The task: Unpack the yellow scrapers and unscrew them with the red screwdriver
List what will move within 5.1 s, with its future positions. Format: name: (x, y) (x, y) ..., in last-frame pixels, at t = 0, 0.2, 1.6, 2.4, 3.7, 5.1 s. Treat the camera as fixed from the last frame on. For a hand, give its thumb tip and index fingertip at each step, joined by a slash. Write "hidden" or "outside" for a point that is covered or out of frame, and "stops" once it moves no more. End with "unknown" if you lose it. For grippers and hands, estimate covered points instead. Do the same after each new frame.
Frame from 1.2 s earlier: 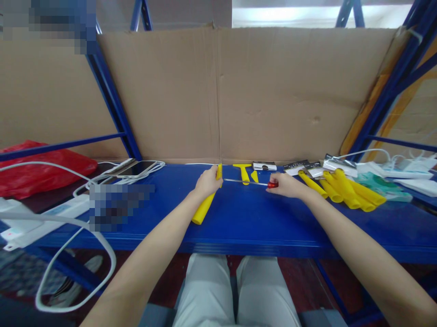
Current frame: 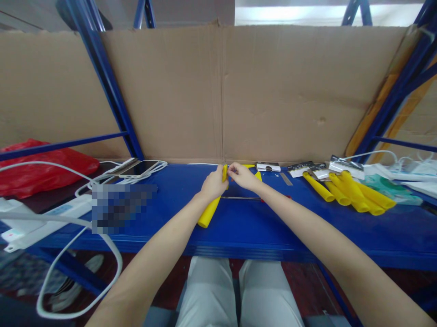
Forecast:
yellow scraper: (213, 201) (213, 200) (208, 195) (217, 190) (205, 180) (218, 184)
thin metal scraper blade: hidden hidden hidden (235, 168) (220, 163) hidden
small yellow clamp plate: hidden hidden (220, 174) (232, 172) (219, 168) (242, 177)
left hand: (226, 179)/(225, 172) (225, 180)/(225, 172) (220, 175)/(217, 168) (230, 171)/(228, 170) (221, 171)/(218, 169) (234, 179)/(235, 182)
right hand: (228, 172)/(227, 173) (228, 172)/(228, 174) (255, 164)/(253, 166) (278, 176)/(277, 177) (237, 185)/(236, 186) (244, 191)/(238, 194)

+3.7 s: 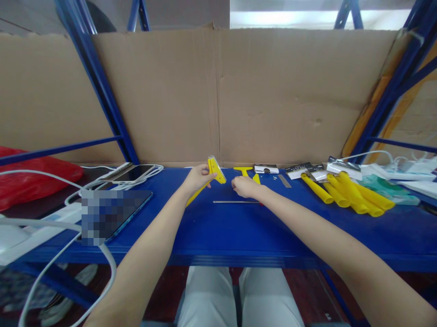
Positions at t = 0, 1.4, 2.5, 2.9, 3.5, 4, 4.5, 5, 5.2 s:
yellow scraper: (202, 184) (216, 188) (216, 189) (216, 189) (215, 184) (215, 193) stops
thin metal scraper blade: (217, 166) hidden hidden hidden (232, 158) (235, 174) (235, 179) (285, 174) (288, 179)
small yellow clamp plate: (216, 172) (240, 180) hidden hidden (229, 164) (232, 178) (230, 183) stops
left hand: (218, 175)/(216, 172) (231, 183)/(233, 185) (234, 181)/(231, 181) (234, 182)/(232, 183) (234, 168)/(230, 164) (233, 183)/(230, 181) (231, 182)/(230, 184) stops
right hand: (235, 188)/(234, 189) (242, 194)/(236, 198) (266, 176)/(262, 177) (269, 178)/(260, 179) (239, 173)/(237, 170) (236, 186)/(243, 187) (236, 186)/(243, 189) (285, 177)/(289, 178) (288, 181)/(294, 182)

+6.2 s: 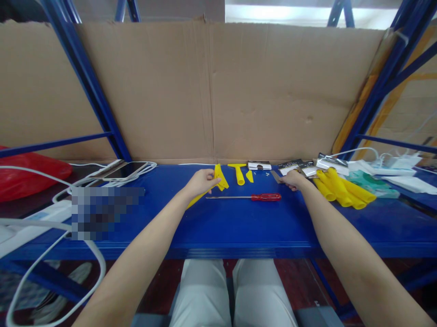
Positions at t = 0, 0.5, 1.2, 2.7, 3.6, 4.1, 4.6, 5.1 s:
yellow scraper: (207, 189) (208, 184) (205, 189) (204, 186) (214, 188) (233, 174) (224, 168) (231, 172)
small yellow clamp plate: (222, 178) (228, 174) (233, 177) (248, 176) stops
left hand: (222, 180)/(221, 180) (226, 178)/(225, 178) (226, 183)/(221, 184) (218, 181)/(219, 175) (226, 187)/(226, 175) (227, 182)/(224, 176) (219, 166)/(224, 169) (233, 166)/(235, 169)
right hand: (279, 179)/(282, 181) (231, 172)/(230, 170) (229, 172)/(234, 176) (245, 179)/(245, 176) (237, 179)/(238, 182) (256, 163)/(257, 164) stops

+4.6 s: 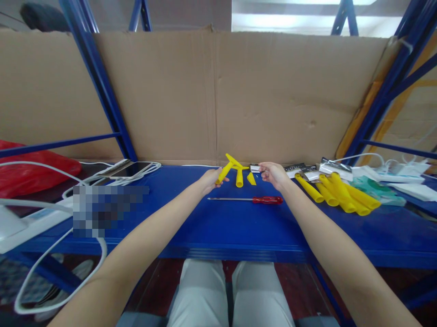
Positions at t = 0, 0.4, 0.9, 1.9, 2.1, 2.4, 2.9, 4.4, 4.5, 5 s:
yellow scraper: (226, 170) (233, 174) (234, 172) (235, 171) (235, 177) stops
yellow scraper: (341, 190) (341, 190) (341, 190) (341, 190) (341, 190) (341, 190) (347, 187) (244, 176) (243, 174) (232, 169)
black and white packaging card: (336, 168) (336, 168) (336, 168) (336, 168) (336, 168) (336, 168) (335, 166) (233, 160) (233, 160) (233, 165)
left hand: (221, 168)/(226, 171) (235, 168)/(237, 172) (251, 177)/(244, 172) (251, 177)/(247, 171) (243, 182)/(243, 176) (231, 181)/(236, 176) (231, 182)/(235, 181) (221, 162)/(215, 163) (226, 164)/(221, 163) (227, 163)/(234, 167)
right hand: (261, 165)/(260, 164) (260, 166)/(258, 165) (258, 167)/(257, 167) (262, 168)/(261, 167) (261, 168)/(260, 168) (280, 174)/(281, 171) (335, 183)/(340, 178) (241, 177)/(240, 168) (241, 177)/(241, 168) (238, 174)/(239, 167)

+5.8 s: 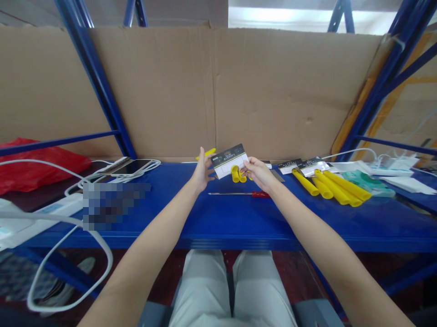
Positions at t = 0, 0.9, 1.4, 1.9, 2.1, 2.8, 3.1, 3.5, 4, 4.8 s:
red screwdriver: (246, 193) (246, 193) (246, 193) (246, 193) (246, 193) (246, 193) (246, 193) (246, 194) (256, 182) (258, 176)
yellow scraper: (212, 162) (212, 170) (216, 171) (218, 173) (215, 175) (212, 182) (211, 182) (209, 184) stops
black and white packaging card: (229, 161) (262, 159) (260, 164) stops
left hand: (203, 146)/(217, 155) (216, 166)/(208, 159) (220, 168)/(214, 161) (222, 170)/(215, 161) (220, 170)/(214, 161) (221, 174)/(219, 168) (222, 175)/(221, 166) (222, 180)/(225, 172) (221, 181)/(221, 174) (218, 180)/(219, 175)
right hand: (240, 160)/(244, 164) (271, 157)/(275, 153) (261, 160)/(264, 160) (261, 162)/(266, 161) (261, 161)/(264, 157) (257, 174)/(253, 176) (258, 182)/(259, 186) (257, 198)/(257, 195) (271, 185)/(271, 181) (272, 180)/(272, 177)

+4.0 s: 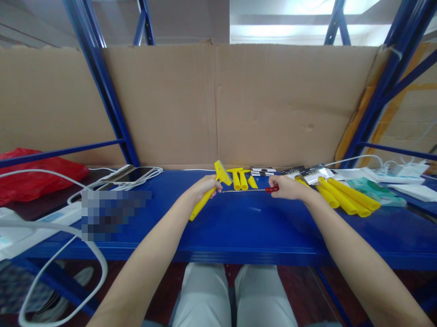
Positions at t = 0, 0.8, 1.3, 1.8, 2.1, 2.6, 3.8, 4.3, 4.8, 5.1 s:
right hand: (274, 193)/(273, 189) (275, 188)/(274, 184) (272, 188)/(271, 187) (270, 187)/(269, 188) (270, 187)/(269, 188) (270, 187)/(268, 188) (266, 190)/(265, 189) (266, 192)/(268, 193) (266, 187)/(266, 189) (265, 186)/(265, 187)

